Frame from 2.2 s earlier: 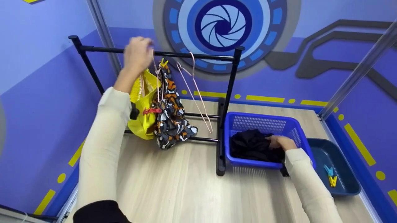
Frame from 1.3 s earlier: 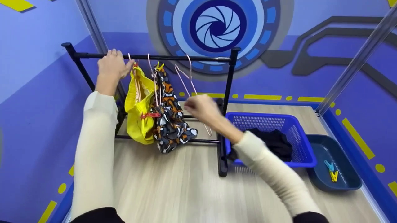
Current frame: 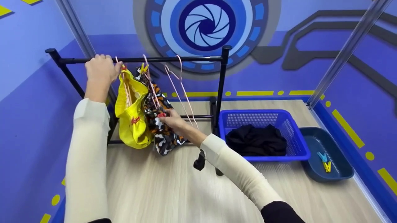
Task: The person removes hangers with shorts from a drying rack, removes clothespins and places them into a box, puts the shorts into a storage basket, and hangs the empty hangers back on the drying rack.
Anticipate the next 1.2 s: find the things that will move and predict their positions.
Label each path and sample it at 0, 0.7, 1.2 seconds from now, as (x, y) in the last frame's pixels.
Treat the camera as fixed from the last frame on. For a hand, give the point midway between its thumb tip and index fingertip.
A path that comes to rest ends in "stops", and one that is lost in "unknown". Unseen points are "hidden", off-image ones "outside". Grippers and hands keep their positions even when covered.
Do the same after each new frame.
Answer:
orange, grey and white camouflage shorts: (161, 121) (168, 121) (179, 132)
pink wire hanger: (153, 88) (160, 79) (168, 76)
red clothespin: (162, 115) (172, 104) (190, 98)
yellow clothespin: (144, 68) (148, 58) (147, 63)
left hand: (116, 63) (125, 65) (131, 63)
right hand: (161, 120) (170, 107) (183, 105)

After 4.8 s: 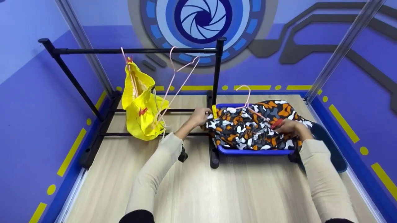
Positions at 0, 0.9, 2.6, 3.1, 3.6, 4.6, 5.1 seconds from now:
red clothespin: (277, 124) (272, 122) hidden hidden (311, 153) stops
yellow clothespin: (215, 111) (210, 120) stops
left hand: (212, 116) (207, 123) (204, 131) (206, 124) (208, 122) (210, 128) (208, 130)
right hand: (275, 132) (274, 119) unknown

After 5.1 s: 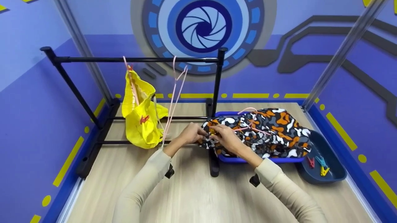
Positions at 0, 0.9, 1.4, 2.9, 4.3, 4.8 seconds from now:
pink wire hanger: (250, 128) (249, 128) (244, 127) (246, 126) (245, 122) (245, 115)
yellow clothespin: (213, 129) (216, 128) (242, 120) (314, 163) stops
left hand: (209, 139) (208, 138) (209, 139) (209, 138) (219, 132) (215, 127)
right hand: (212, 134) (217, 131) (243, 119) unknown

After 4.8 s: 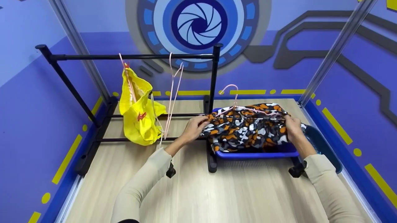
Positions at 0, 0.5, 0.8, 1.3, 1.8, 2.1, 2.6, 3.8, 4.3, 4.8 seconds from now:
pink wire hanger: (242, 111) (248, 105) (247, 99) (258, 110) (273, 109) (286, 107) (294, 105) (270, 120) (249, 124) (232, 125)
left hand: (212, 123) (217, 119) (218, 118) (226, 122) (210, 115) (214, 107) (238, 146) (192, 88) (150, 59) (146, 63)

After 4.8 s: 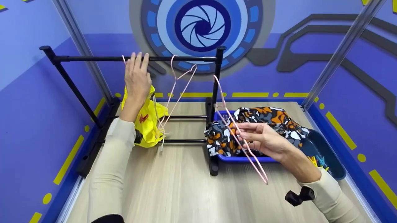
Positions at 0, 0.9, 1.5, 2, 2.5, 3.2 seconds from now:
pink wire hanger: (234, 129) (202, 100) (192, 97) (179, 100) (178, 99) (177, 98)
left hand: (149, 65) (149, 65) (150, 65) (150, 65) (150, 65) (174, 73)
right hand: (239, 133) (204, 107) (193, 102) (183, 105) (183, 114) (230, 126)

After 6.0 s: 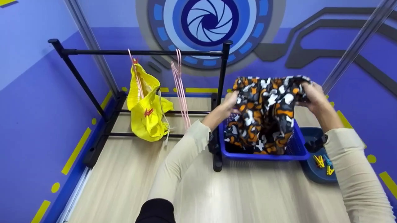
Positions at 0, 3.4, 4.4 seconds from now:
orange, grey and white camouflage shorts: (265, 113) (251, 133) (260, 131)
left hand: (243, 95) (191, 107) (117, 56)
right hand: (297, 85) (264, 138) (176, 110)

